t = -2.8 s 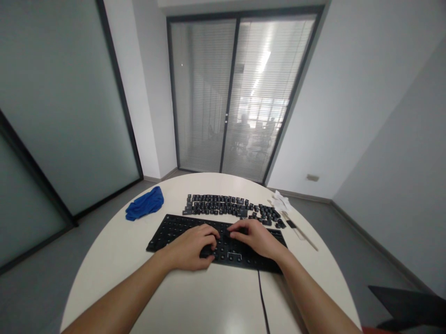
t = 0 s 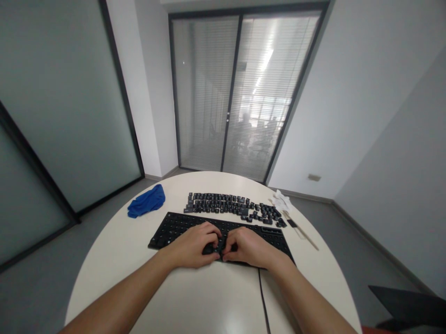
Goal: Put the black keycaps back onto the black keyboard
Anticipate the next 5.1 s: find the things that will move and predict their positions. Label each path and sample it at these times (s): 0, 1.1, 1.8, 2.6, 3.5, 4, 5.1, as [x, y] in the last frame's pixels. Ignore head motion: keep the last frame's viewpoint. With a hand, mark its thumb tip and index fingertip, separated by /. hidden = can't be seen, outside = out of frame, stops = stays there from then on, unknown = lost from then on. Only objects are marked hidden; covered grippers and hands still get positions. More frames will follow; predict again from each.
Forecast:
black keycap: [244, 218] [242, 217] [239, 220] [232, 249] [231, 255] [230, 255] hidden
left hand: [216, 256]/[216, 252] [219, 258]/[217, 251] [222, 261]/[229, 239] stops
right hand: [225, 259]/[225, 258] [246, 219]/[242, 218] [242, 223]/[237, 219] [235, 254]/[231, 251] [235, 258]/[233, 257] [234, 257]/[232, 260] [254, 221]/[249, 219]

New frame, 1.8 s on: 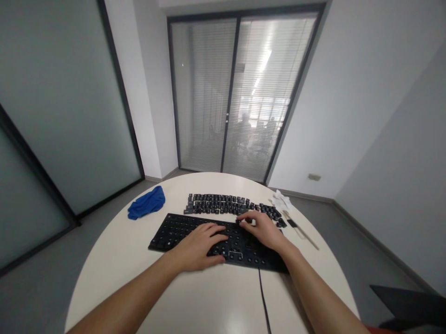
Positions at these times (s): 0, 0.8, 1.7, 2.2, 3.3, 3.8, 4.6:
black keycap: [238, 221] [232, 249] [231, 256] [230, 256] hidden hidden hidden
black keycap: [249, 221] [249, 221] [249, 221] [249, 221] [248, 220] [248, 220] [232, 249]
left hand: [222, 262]/[229, 240] [222, 261]/[230, 241] [221, 262]/[228, 241] [220, 262]/[228, 240] [219, 262]/[227, 241] [219, 263]/[227, 240] [214, 256]/[223, 238]
right hand: [242, 223]/[237, 220] [236, 254]/[232, 251] [235, 259]/[233, 257] [235, 258]/[232, 260] [254, 222]/[250, 219] [252, 222]/[247, 219] [235, 253]/[231, 251]

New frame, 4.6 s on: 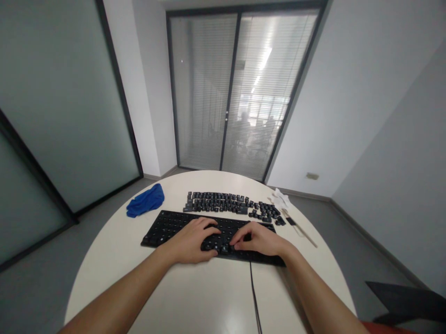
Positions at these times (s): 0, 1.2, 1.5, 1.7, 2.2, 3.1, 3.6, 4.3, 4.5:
right hand: [235, 250]/[230, 248] [234, 255]/[231, 252] [233, 255]/[231, 252] [233, 255]/[231, 253] [233, 256]/[231, 252] [234, 257]/[231, 253] [255, 211]/[253, 210] [254, 215]/[249, 212] [254, 215]/[249, 213]

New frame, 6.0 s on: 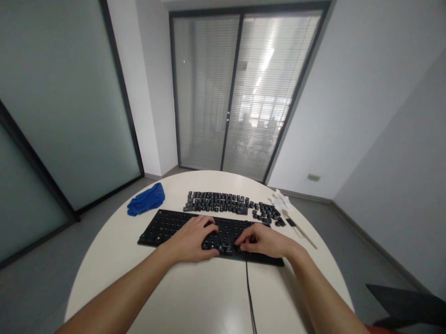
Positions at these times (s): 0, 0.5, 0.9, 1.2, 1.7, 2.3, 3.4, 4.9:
black keycap: [254, 215] [254, 215] [254, 215] [254, 215] [254, 215] [254, 215] [255, 215] [242, 249]
right hand: [242, 249]/[235, 248] [242, 252]/[236, 249] [244, 253]/[236, 252] [244, 255]/[236, 253] [243, 254]/[240, 249] [241, 238]/[241, 239] [257, 217]/[253, 214] [249, 255]/[243, 252]

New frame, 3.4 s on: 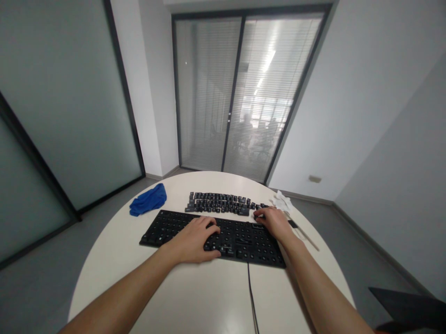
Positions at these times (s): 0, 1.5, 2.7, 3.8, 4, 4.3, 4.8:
black keycap: [256, 216] [244, 251] [247, 253] stops
black keycap: [261, 219] [261, 219] [261, 219] [259, 218] [255, 215] [249, 245] [249, 245]
right hand: [258, 218]/[255, 215] [250, 256]/[244, 253] [248, 255]/[252, 247] [261, 218]/[257, 215] [258, 217]/[255, 216] [251, 249]/[248, 247] [254, 247]/[249, 248]

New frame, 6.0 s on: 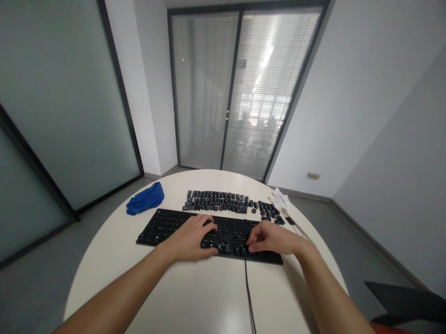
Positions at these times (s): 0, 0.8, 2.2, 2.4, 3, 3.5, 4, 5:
right hand: [251, 251]/[249, 249] [251, 257]/[248, 250] [252, 257]/[249, 252] [251, 255]/[250, 252] [250, 255]/[250, 250] [250, 257]/[250, 251] [260, 212]/[254, 209] [256, 215]/[252, 216]

